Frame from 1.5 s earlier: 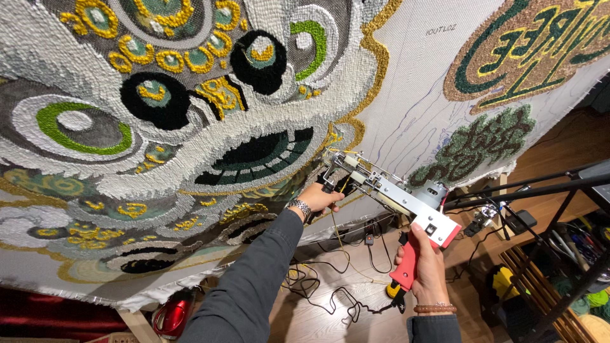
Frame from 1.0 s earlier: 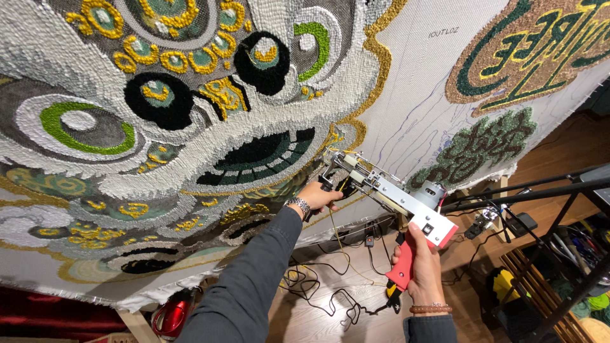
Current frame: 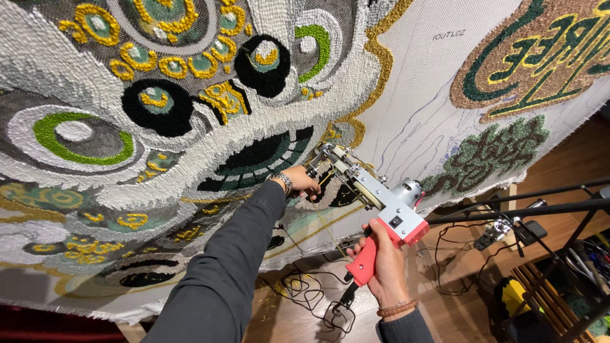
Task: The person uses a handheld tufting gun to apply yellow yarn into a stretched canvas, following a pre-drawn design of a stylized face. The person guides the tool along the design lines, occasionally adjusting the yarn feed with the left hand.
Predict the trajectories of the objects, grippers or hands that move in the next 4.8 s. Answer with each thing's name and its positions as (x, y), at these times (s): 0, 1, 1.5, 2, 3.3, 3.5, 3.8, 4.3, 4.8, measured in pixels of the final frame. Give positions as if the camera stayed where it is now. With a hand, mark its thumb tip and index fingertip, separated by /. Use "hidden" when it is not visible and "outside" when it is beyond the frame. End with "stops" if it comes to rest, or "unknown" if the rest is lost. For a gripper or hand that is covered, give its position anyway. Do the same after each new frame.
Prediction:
left hand: (320, 190)/(316, 194) (321, 178)/(312, 186) (321, 177)/(313, 186) (322, 175)/(314, 182) stops

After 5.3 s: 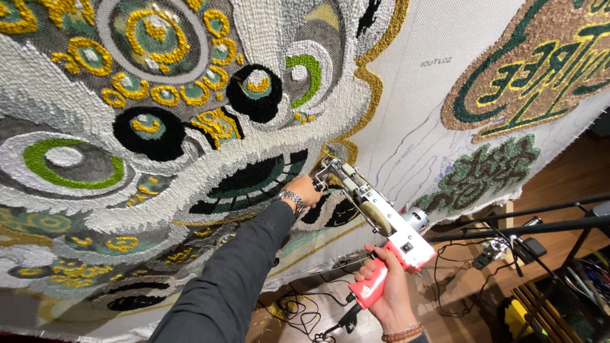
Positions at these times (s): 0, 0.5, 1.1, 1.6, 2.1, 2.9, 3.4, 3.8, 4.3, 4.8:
red and silver tufting gun: (391, 219) (428, 231) (453, 219) (478, 205) (501, 159) (232, 161) (231, 222) (223, 241) (259, 259) (315, 255)
yellow yarn strand: hidden (371, 244) (385, 240) (400, 244) (398, 252) (369, 246) (387, 219) (237, 321) (276, 301) (268, 325)
left hand: (322, 193)/(316, 196) (363, 212)/(358, 199) (380, 205)/(380, 196) (389, 209)/(392, 202) (388, 193)/(395, 190) (163, 222)/(180, 213) (180, 256)/(185, 258) (166, 275)/(168, 282) (198, 300)/(202, 303) (242, 289)/(241, 311)
right hand: (378, 250)/(369, 248) (428, 279)/(413, 266) (457, 268)/(438, 254) (503, 257)/(482, 249) (507, 225)/(447, 205) (479, 242)/(492, 255) outside (376, 176)/(376, 178) (356, 241)/(348, 228) (345, 268)/(340, 268)

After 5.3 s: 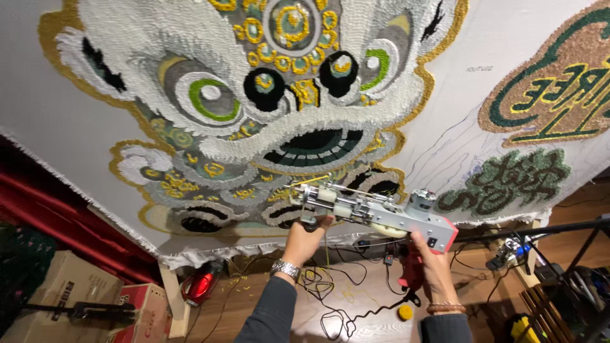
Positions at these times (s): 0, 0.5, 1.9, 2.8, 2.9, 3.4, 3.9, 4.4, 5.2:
red and silver tufting gun: (400, 219) (362, 219) (291, 206) (273, 201) (274, 199) (284, 193) (294, 187) (339, 170) (399, 159)
yellow yarn strand: (326, 252) (289, 277) (217, 265) (206, 259) (208, 257) (210, 253) (222, 239) (250, 214) (300, 193)
left hand: (330, 222)/(331, 220) (291, 236)/(286, 241) (226, 221)/(231, 222) (212, 216)/(215, 222) (212, 217)/(217, 223) (217, 202)/(222, 208) (220, 191)/(235, 195) (254, 170)/(262, 173) (310, 145)/(318, 149)
right hand: (416, 235)/(415, 228) (381, 235)/(382, 231) (305, 219)/(313, 221) (282, 210)/(294, 212) (283, 212)/(297, 211) (304, 205)/(307, 213) (324, 210)/(316, 219) (362, 196)/(352, 202) (423, 189)/(411, 188)

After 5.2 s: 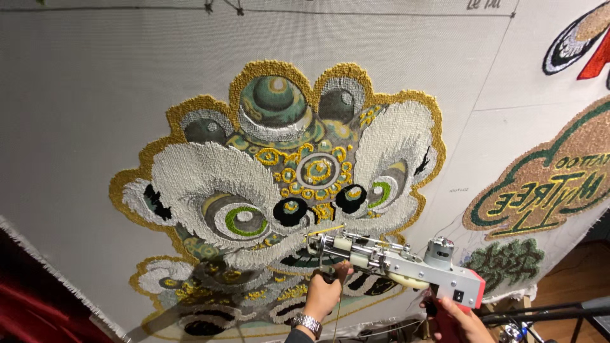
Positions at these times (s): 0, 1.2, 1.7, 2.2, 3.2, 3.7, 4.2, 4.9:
red and silver tufting gun: (421, 272) (429, 264) (439, 226) (312, 199) (316, 220) (275, 214) (169, 293) outside
yellow yarn strand: (339, 310) (341, 334) (363, 323) (387, 300) outside (330, 336) (352, 297) (373, 329)
left hand: (347, 264)/(350, 264) (355, 268)/(357, 270) (372, 253)/(381, 256) (256, 248)/(266, 241) (267, 257)/(273, 254) (245, 255)/(254, 253) (183, 316)/(188, 301) (165, 317)/(177, 315)
right hand: (445, 299)/(432, 294) (458, 298)/(445, 298) (401, 304)/(386, 280) outside (461, 257)/(448, 262) (467, 220)/(454, 218) (412, 236)/(415, 226) (546, 236)/(551, 226)

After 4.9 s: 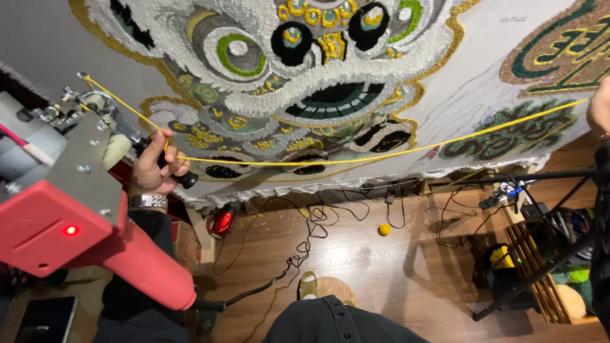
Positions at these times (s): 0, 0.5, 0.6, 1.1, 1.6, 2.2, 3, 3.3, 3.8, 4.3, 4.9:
red and silver tufting gun: (67, 181) (181, 145) (206, 141) (312, 125) (412, 112) (485, 117) (520, 80) (515, 9) outside outside outside
yellow yarn strand: (362, 159) (386, 140) (401, 170) (436, 162) (348, 176) (372, 161) (387, 137) (375, 107) (355, 95) (360, 90) (354, 84)
left hand: (155, 135)/(168, 135) (226, 122)/(238, 123) (237, 124)/(251, 122) (283, 123)/(288, 128) (339, 113)/(337, 120) (391, 118)/(392, 121) (397, 78)/(384, 87) (380, 34)/(369, 49) (361, 15)/(348, 30) (356, 9)/(341, 33) (354, 11)/(339, 36)
right hand: (582, 74)/(593, 63) outside outside (505, 116)/(495, 127) (513, 121)/(467, 131) (503, 142)/(480, 148) (522, 116)/(501, 124) (517, 49)/(506, 61) (488, 22)/(479, 40) (478, 10)/(469, 33) (475, 11)/(469, 31)

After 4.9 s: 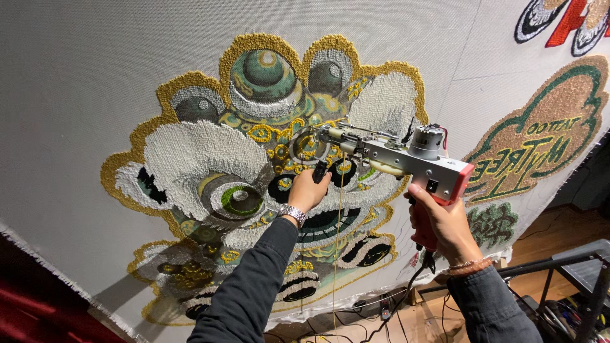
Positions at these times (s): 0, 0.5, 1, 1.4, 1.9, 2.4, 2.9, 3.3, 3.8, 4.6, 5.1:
red and silver tufting gun: (412, 164) (393, 162) (365, 159) (363, 157) (368, 158) (367, 155) (369, 155) (374, 153) (380, 154) (428, 184) (415, 183)
yellow yarn strand: (338, 224) (339, 224) (323, 212) (324, 203) (346, 192) (345, 198) (336, 196) (322, 201) (331, 212) (346, 230) (335, 238)
left hand: (330, 174)/(321, 190) (323, 168)/(314, 180) (310, 155)/(302, 161) (307, 154)/(302, 161) (304, 154)/(296, 155) (298, 152)/(292, 152) (296, 154)/(288, 151) (298, 151)/(289, 149) (302, 151)/(291, 148) (357, 179)/(362, 180) (343, 184)/(347, 187)
right hand: (413, 188)/(413, 195) (395, 186)/(399, 195) (366, 186)/(374, 163) (363, 185)/(371, 163) (365, 187)/(371, 198) (358, 182)/(358, 191) (360, 180)/(352, 189) (368, 174)/(357, 186) (377, 171)/(363, 183) (431, 234)/(412, 223) (415, 227)/(397, 218)

